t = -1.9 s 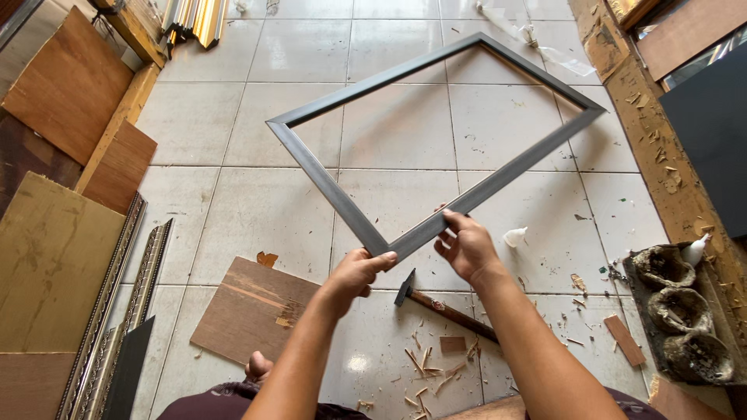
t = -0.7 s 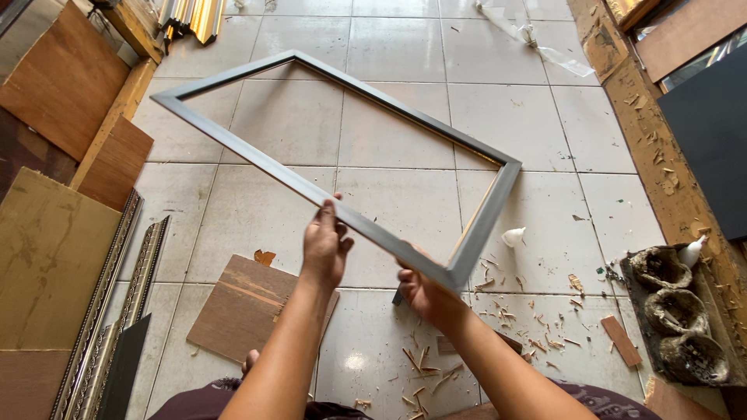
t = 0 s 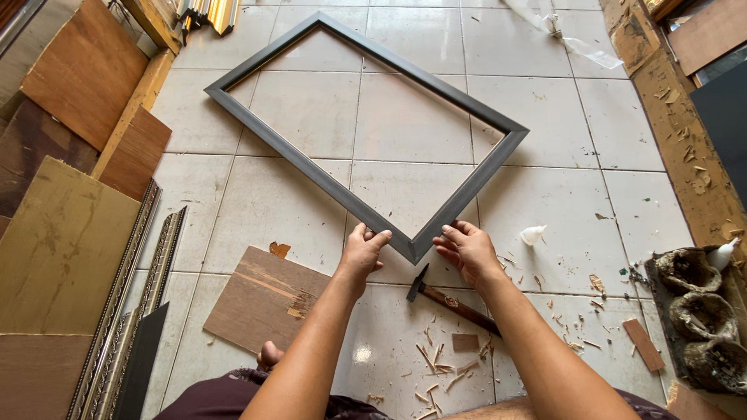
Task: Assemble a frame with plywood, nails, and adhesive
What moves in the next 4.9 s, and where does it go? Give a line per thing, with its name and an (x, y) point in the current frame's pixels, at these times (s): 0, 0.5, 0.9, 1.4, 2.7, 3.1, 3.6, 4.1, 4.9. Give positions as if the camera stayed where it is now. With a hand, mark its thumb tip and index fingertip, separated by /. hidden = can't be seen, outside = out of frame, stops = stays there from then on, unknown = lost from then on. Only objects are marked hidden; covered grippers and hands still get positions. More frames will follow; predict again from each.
hammer with wooden handle: (451, 304) (451, 304) (451, 304) (451, 304) (451, 304) (439, 311) (434, 274) (428, 260) (420, 263)
left hand: (389, 235)/(369, 225) (356, 206)/(392, 213) (359, 207)/(399, 221) (411, 280)/(398, 237) (413, 306)/(414, 259) (434, 292)/(421, 247) (436, 293)/(422, 247) (433, 295)/(422, 246) (431, 296)/(421, 249)
right hand: (443, 226)/(445, 224) (438, 215)/(442, 218) (400, 244)/(393, 235) (423, 234)/(420, 226) (425, 246)/(416, 233) (442, 315)/(448, 298) (437, 268)/(429, 235) (434, 266)/(421, 231) (432, 274)/(417, 243)

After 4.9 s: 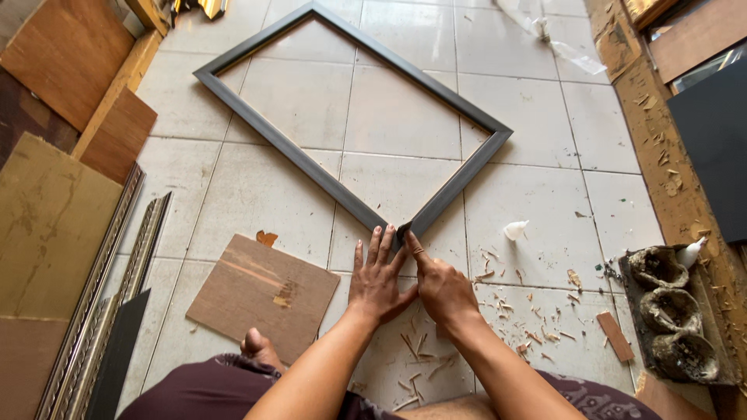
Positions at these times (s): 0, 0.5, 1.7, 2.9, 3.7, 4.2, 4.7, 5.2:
grey picture frame: (354, 118) (354, 118) (354, 118) (354, 118) (393, 117) (406, 110) (412, 119) (410, 119)
hammer with wooden handle: (413, 247) (416, 246) (416, 242) (421, 312) stops
left hand: (420, 287)/(411, 241) (418, 285)/(411, 240) (418, 286)/(411, 242) (417, 248)/(399, 211) (299, 229)/(330, 206) (379, 208)/(336, 193) (383, 227)/(348, 210) (431, 287)/(427, 249)
right hand: (422, 265)/(408, 234) (419, 260)/(411, 229) (423, 262)/(414, 230) (415, 265)/(416, 286) (510, 189)/(491, 189) (471, 214)/(441, 228) (404, 236)/(392, 256) (567, 237)/(564, 233)

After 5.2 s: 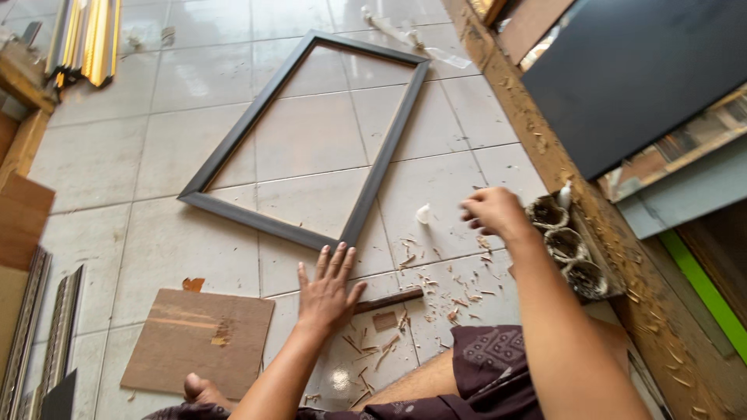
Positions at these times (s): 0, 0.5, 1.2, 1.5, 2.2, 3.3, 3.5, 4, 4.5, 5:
hammer with wooden handle: (381, 303) (381, 303) (381, 303) (381, 303) (381, 303) (381, 303) (381, 303) (381, 303) (376, 238) (343, 254)
left hand: (363, 283)/(353, 250) (348, 283)/(330, 251) (337, 287)/(331, 256) (339, 288)/(330, 255) (338, 288)/(330, 253) (337, 289)/(330, 254) (337, 288)/(331, 254) (334, 287)/(330, 253) (338, 287)/(332, 253) (346, 290)/(332, 253)
right hand: (465, 205)/(463, 203) (514, 247)/(514, 242) (350, 239)/(342, 233) (334, 236)/(326, 229) (330, 244)/(327, 239) (327, 244)/(326, 239) (327, 245)/(326, 238) (347, 306)/(343, 286) (364, 248)/(358, 241) (336, 259)/(327, 236)

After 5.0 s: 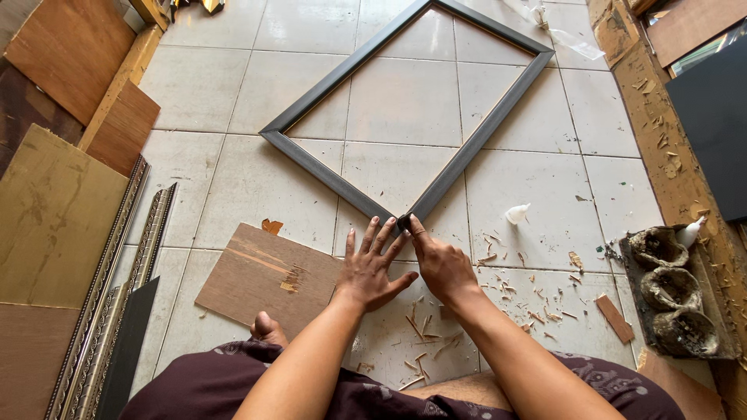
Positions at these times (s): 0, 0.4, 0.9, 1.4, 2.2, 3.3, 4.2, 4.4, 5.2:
hammer with wooden handle: (417, 237) (415, 235) (425, 226) (424, 222) (414, 234) (480, 337) stops
left hand: (416, 275)/(409, 234) (414, 276)/(407, 234) (415, 275)/(408, 233) (415, 274)/(408, 232) (414, 275)/(408, 234) (355, 313)/(328, 284) (404, 370)/(425, 346) (416, 357)/(429, 336) outside
right hand: (415, 241)/(409, 216) (412, 241)/(409, 217) (418, 233)/(419, 208) (413, 228)/(411, 201) (406, 240)/(405, 220) (463, 294)/(458, 283) (574, 323)/(572, 305) outside outside

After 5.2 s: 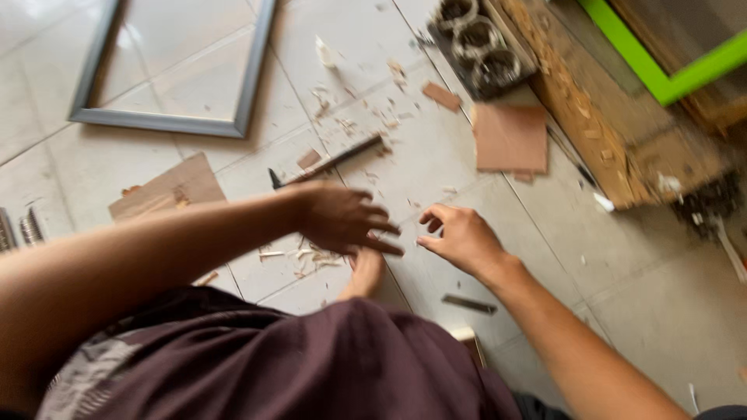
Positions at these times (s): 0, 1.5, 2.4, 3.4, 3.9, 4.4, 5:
plywood board: (169, 196) (169, 196) (180, 231) (181, 230) (180, 218) stops
metal cutter blade: (469, 304) outside (219, 176) (205, 158) (184, 172) (158, 177) (175, 182)
left hand: (351, 254)/(399, 253) (186, 101)/(176, 33) (203, 252)/(166, 225) (191, 263)/(177, 217) (194, 236)/(166, 210) (201, 236)/(171, 208) (196, 236)/(165, 210)
right hand: (424, 241)/(423, 224) outside (219, 178)/(234, 177) (204, 160)/(216, 159) (184, 173)/(199, 172) (152, 174)/(170, 174) (174, 182)/(190, 187)

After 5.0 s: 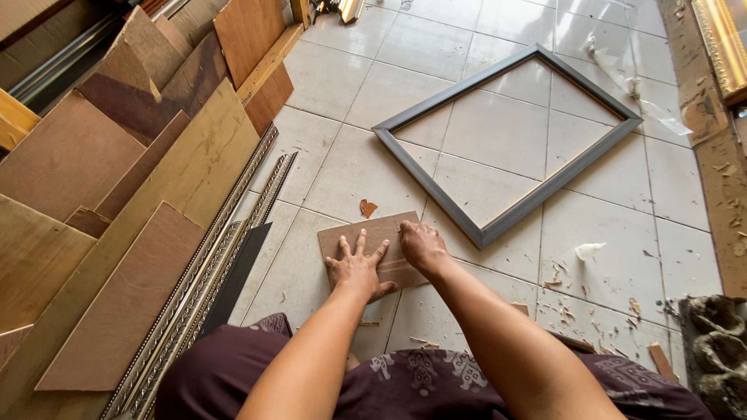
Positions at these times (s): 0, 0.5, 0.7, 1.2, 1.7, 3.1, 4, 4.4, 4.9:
plywood board: (373, 253) (373, 253) (376, 253) (386, 237) (319, 250) (304, 279) stops
metal cutter blade: (403, 230) (425, 310) (430, 310) (430, 310) (430, 310) (430, 259) (422, 294) (436, 310) (436, 310)
small plywood strip: hidden hidden hidden hidden (421, 242) (411, 262) (413, 262) (416, 262) (406, 266)
left hand: (393, 287)/(386, 245) (396, 289)/(386, 247) (369, 259)/(337, 231) (386, 247)/(339, 249) (309, 260)/(278, 259) (399, 279)/(400, 261) (401, 277)/(397, 268) (407, 268)/(408, 261) (410, 263)/(407, 235)
right hand: (405, 231)/(405, 240) (423, 313)/(431, 317) (419, 278)/(437, 259) (427, 225)/(417, 252) (417, 246)/(418, 244) (430, 261)/(429, 268) (428, 296)/(426, 299) (422, 263)/(423, 242) (429, 297)/(443, 285)

